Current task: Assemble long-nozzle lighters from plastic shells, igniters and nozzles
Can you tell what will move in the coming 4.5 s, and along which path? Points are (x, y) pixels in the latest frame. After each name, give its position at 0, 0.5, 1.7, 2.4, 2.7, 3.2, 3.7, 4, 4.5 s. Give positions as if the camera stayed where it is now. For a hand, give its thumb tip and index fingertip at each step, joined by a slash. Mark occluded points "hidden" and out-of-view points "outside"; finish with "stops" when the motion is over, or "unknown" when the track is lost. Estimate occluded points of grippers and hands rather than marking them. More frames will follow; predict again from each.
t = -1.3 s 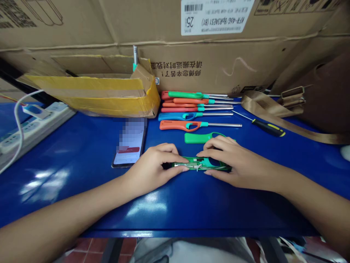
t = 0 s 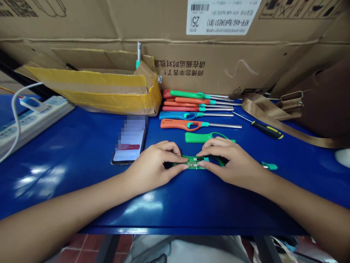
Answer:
green long-nozzle lighter body with igniter: (200, 163) (202, 163) (202, 165) (203, 169) stops
green plastic shell cover: (202, 137) (202, 137) (199, 151) (198, 163) stops
left hand: (186, 166)/(192, 163) (187, 166)/(191, 160) (184, 165)/(190, 145) (182, 171)/(189, 159) (182, 170)/(189, 159) stops
right hand: (200, 162)/(196, 160) (206, 151)/(201, 154) (211, 153)/(214, 148) (211, 171)/(204, 159) (211, 174)/(206, 159) (211, 171)/(203, 160) stops

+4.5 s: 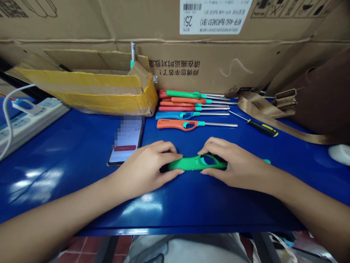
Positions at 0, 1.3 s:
left hand: (180, 170)/(185, 161) (186, 156)/(177, 172)
right hand: (204, 170)/(199, 160) (200, 169)/(192, 150)

